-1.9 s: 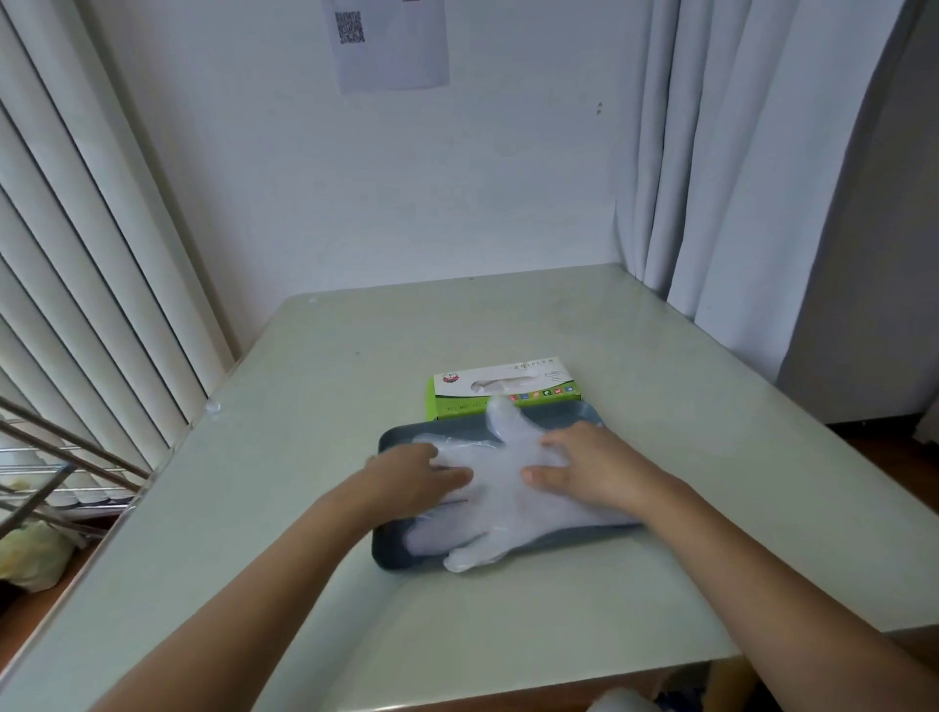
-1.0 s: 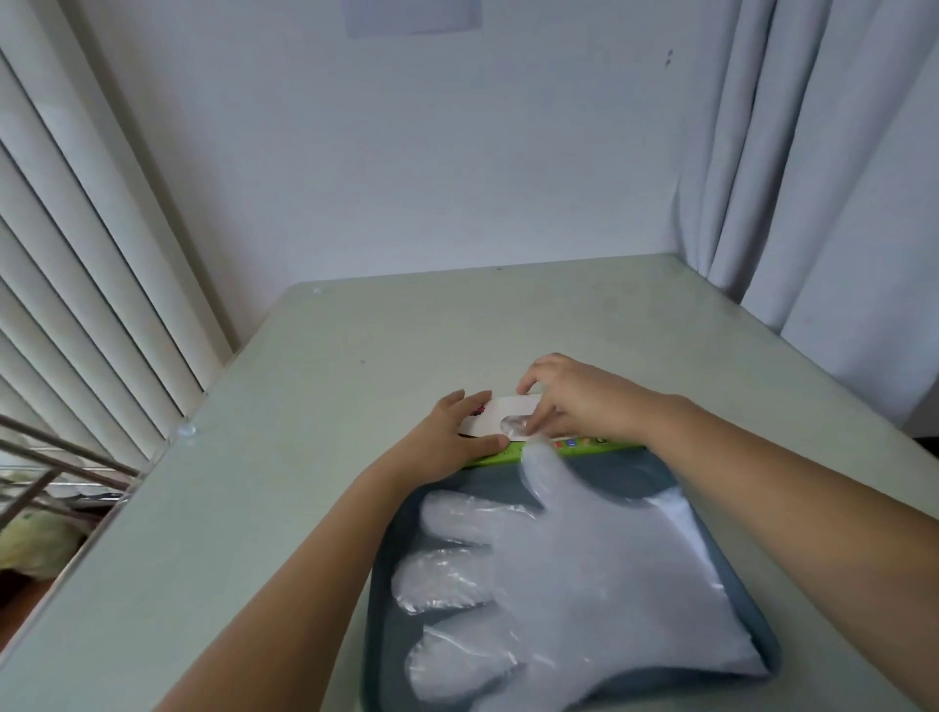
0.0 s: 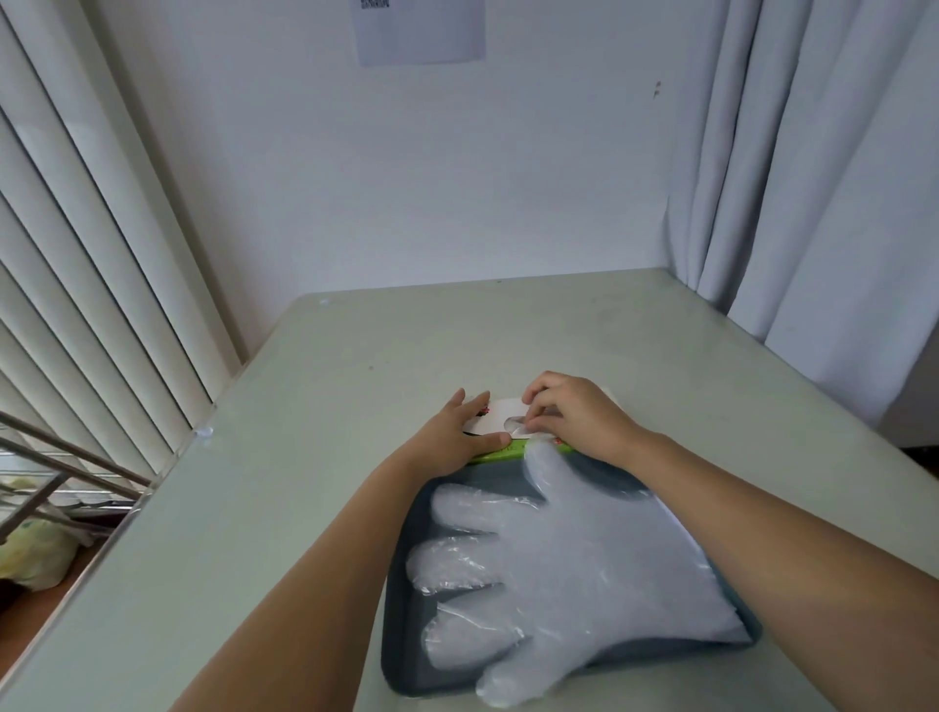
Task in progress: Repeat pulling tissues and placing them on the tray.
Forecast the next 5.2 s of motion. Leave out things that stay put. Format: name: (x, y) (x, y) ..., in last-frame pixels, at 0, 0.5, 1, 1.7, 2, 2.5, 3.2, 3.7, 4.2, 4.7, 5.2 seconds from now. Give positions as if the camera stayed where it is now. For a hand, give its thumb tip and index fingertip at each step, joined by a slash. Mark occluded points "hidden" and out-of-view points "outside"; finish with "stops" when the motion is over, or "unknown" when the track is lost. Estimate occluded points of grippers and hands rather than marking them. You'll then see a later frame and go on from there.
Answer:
clear disposable plastic glove: (516, 426) (525, 417) (517, 421) (545, 403) (558, 371) (548, 355) (616, 402) (593, 488) (594, 409) (551, 392) (542, 389)
left hand: (508, 436)/(487, 392) (507, 436)/(488, 390) (506, 436)/(487, 390) (507, 437)/(488, 390) (507, 437)/(488, 389) (510, 438)/(496, 391) (580, 372)/(582, 372) (564, 360)/(560, 379) (578, 335)/(558, 347) (496, 328)/(496, 349) (505, 323)/(508, 337)
right hand: (524, 423)/(526, 427) (527, 397)/(524, 398) (519, 419)/(519, 406) (554, 373)/(552, 370) (581, 344)/(578, 357) (567, 305)/(561, 305) (662, 316)/(627, 312) (688, 377)/(641, 388) (620, 340)/(607, 360) (566, 336)/(574, 345) (566, 324)/(555, 324)

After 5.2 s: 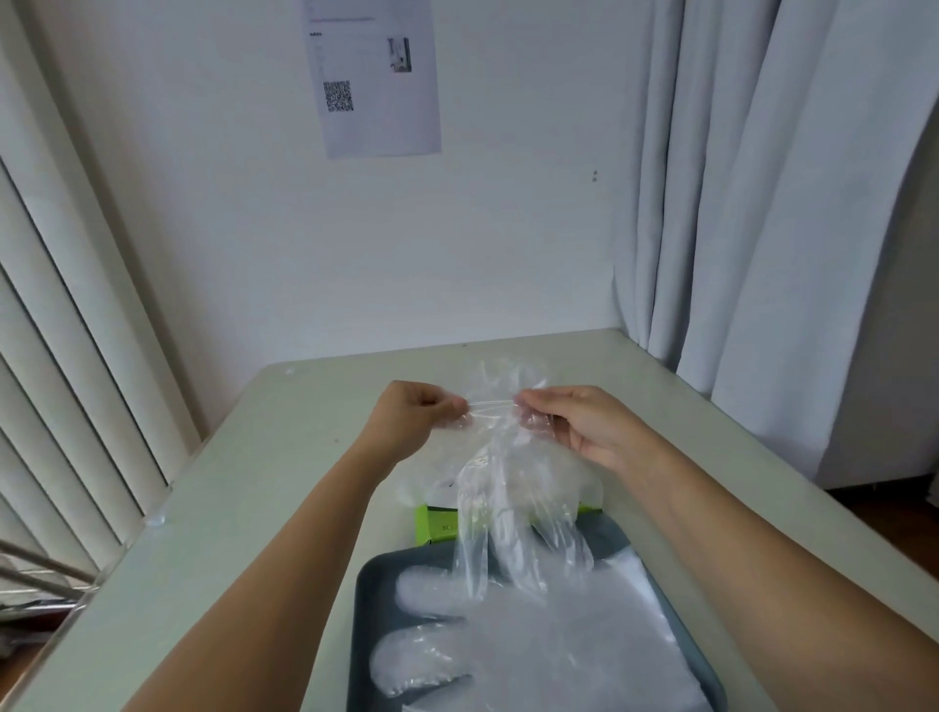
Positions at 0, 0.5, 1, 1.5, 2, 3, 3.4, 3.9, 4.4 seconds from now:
clear disposable plastic glove: (502, 462) (484, 437) (495, 438) (459, 392) (422, 384) (535, 682) outside (548, 667) (536, 614)
clear disposable plastic glove: hidden (514, 486) (522, 493) (548, 483) stops
left hand: (464, 400)/(467, 413) (426, 357)/(434, 354) (447, 382)/(447, 379) (371, 327)/(378, 336) (495, 303)/(490, 312) (605, 537)/(571, 564) (578, 628)/(543, 610) (458, 642)/(464, 636) (436, 536)/(447, 539)
right hand: (521, 398)/(512, 398) (493, 367)/(527, 391) (480, 375)/(522, 392) (556, 428)/(557, 430) (566, 326)/(595, 335) (659, 678)/(616, 590) (646, 585)/(652, 609) (627, 562)/(636, 592) (624, 548)/(620, 558)

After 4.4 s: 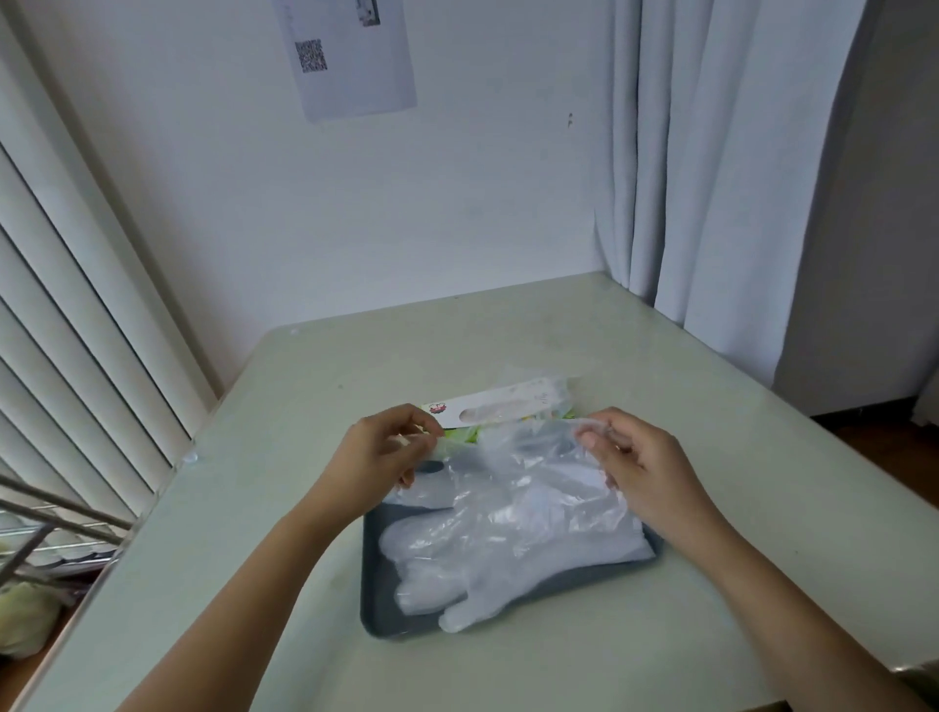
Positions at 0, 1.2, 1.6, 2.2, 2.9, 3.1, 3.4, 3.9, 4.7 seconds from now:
clear disposable plastic glove: (511, 492) (523, 510) (527, 525) (527, 525) (527, 525) (527, 525) (527, 525) (527, 525) hidden
clear disposable plastic glove: (528, 396) (528, 396) (528, 396) (528, 396) (522, 410) (512, 406) (533, 361) (494, 399) (496, 501)
left hand: (426, 439)/(434, 440) (550, 561)/(535, 500) (553, 568)/(534, 505) (527, 498)/(531, 444) (532, 520)/(524, 463) (532, 518)/(524, 463) (524, 506)/(518, 458) (488, 360)/(560, 410) (485, 486)/(524, 464)
right hand: (581, 434)/(577, 442) (584, 475)/(588, 484) (567, 463)/(554, 429) (534, 541)/(512, 488) (537, 436)/(519, 426) (524, 397)/(520, 399) (566, 308)/(568, 329) (533, 396)/(520, 402) (609, 406)/(570, 443)

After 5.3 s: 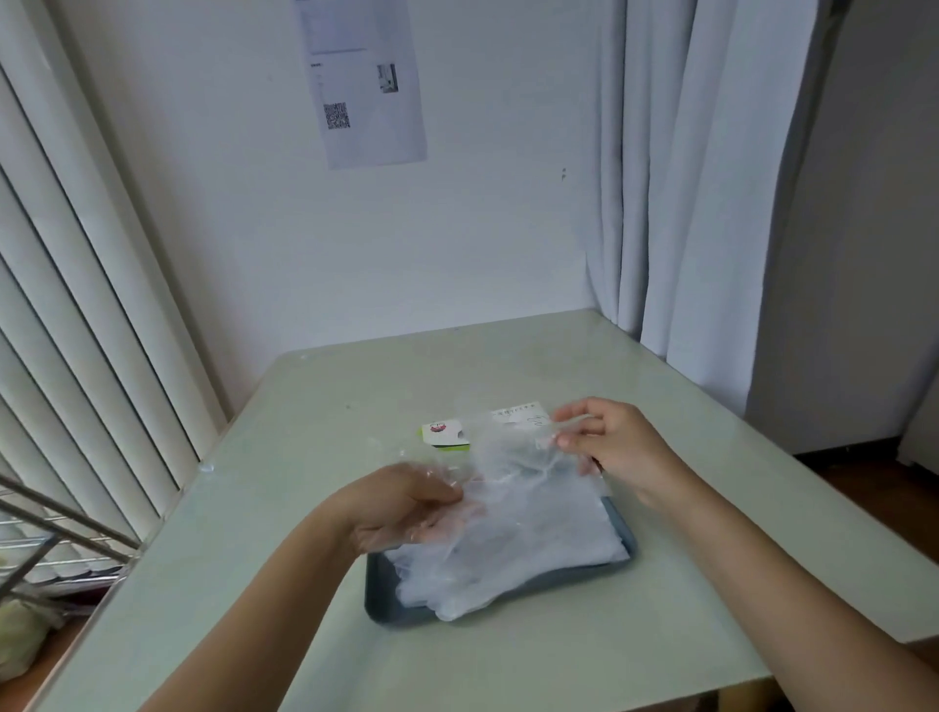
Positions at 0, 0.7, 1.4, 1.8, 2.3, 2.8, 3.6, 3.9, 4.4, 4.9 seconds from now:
clear disposable plastic glove: (491, 477) (514, 522) (509, 529) stops
left hand: (457, 499)/(482, 502) (502, 503)/(501, 444) (537, 545)/(523, 488) (521, 553)/(493, 489) (444, 486)/(433, 479) (454, 444)/(446, 416) stops
right hand: (557, 441)/(555, 425) (571, 488)/(554, 476) (552, 453)/(539, 450) (520, 514)/(513, 476) (504, 493)/(515, 458) (470, 430)/(466, 437) (476, 432)/(477, 436) (478, 417)/(482, 423) (480, 418)/(479, 410) (490, 415)/(491, 418)

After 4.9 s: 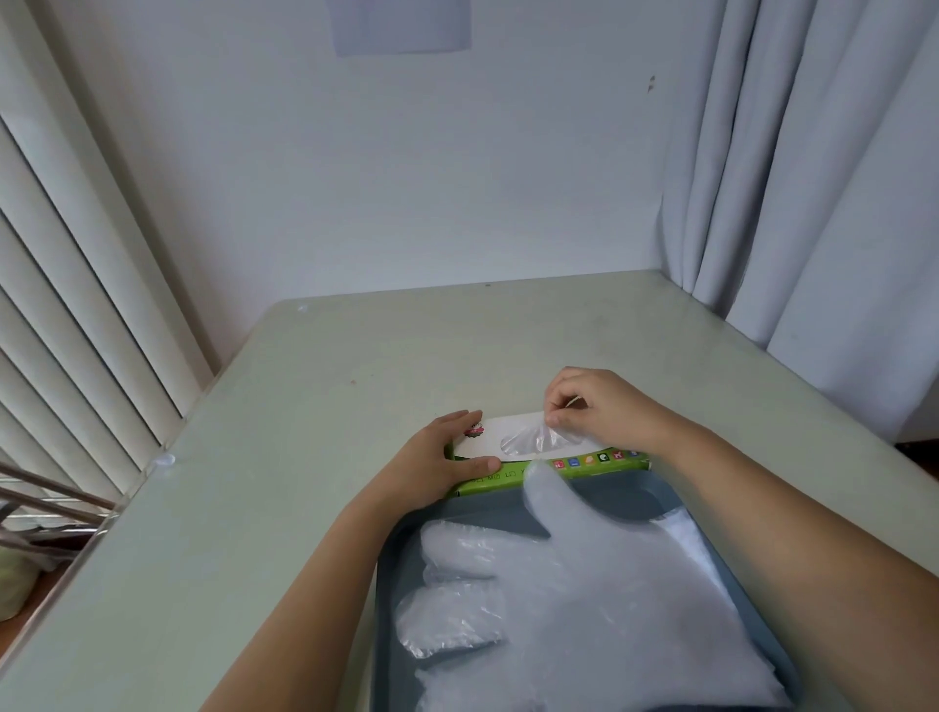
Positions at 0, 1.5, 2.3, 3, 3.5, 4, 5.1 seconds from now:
clear disposable plastic glove: (538, 436) (524, 440) (526, 431) (528, 414) (574, 394) (581, 389) (754, 547)
left hand: (497, 459)/(481, 407) (496, 461)/(481, 409) (496, 463)/(481, 410) (508, 462)/(490, 419) (499, 462)/(475, 376) (517, 463)/(554, 417) (620, 420)/(639, 452)
right hand: (548, 419)/(551, 425) (523, 420)/(516, 429) (534, 422)/(542, 429) (540, 390)/(543, 344) (592, 333)/(583, 347) (606, 322)/(597, 343) (728, 370)/(702, 376)

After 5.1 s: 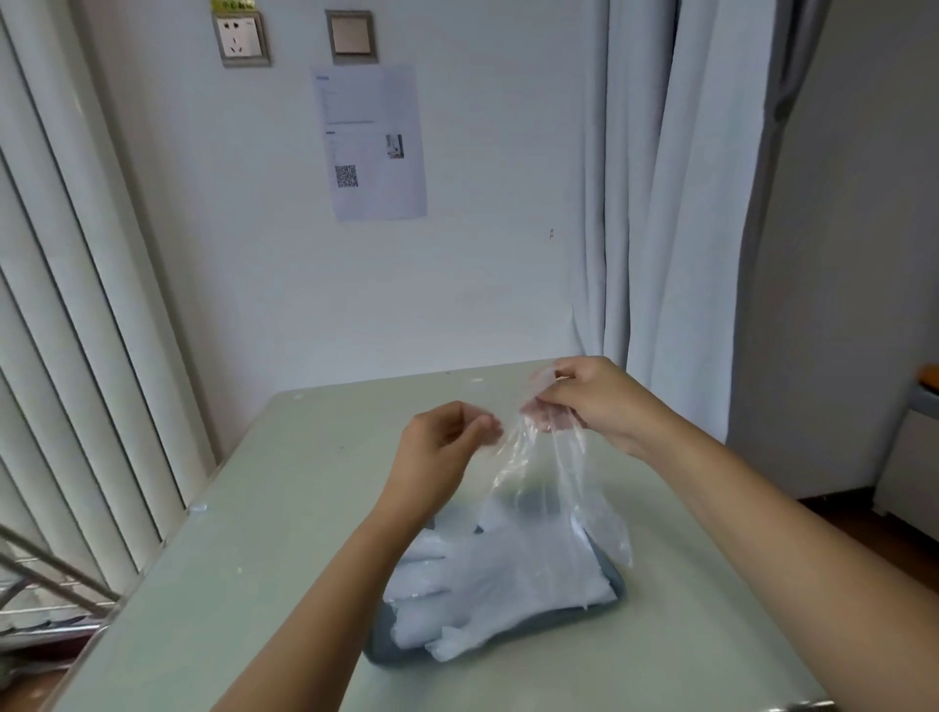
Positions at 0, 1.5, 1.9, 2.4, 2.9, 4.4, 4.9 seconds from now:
clear disposable plastic glove: (543, 470) (501, 516) (499, 566) (511, 573) (507, 564) (488, 569) (488, 569)
left hand: (486, 420)/(495, 434) (446, 502)/(435, 517) (434, 542)/(429, 549) (525, 552)/(521, 498) (519, 588)/(505, 537) (471, 609)/(443, 548) (427, 490)/(424, 470)
right hand: (536, 395)/(527, 399) (561, 480)/(559, 479) (563, 543)/(580, 549) (563, 535)/(583, 536) (562, 534)/(570, 538) (499, 561)/(507, 518) (488, 475)/(489, 444)

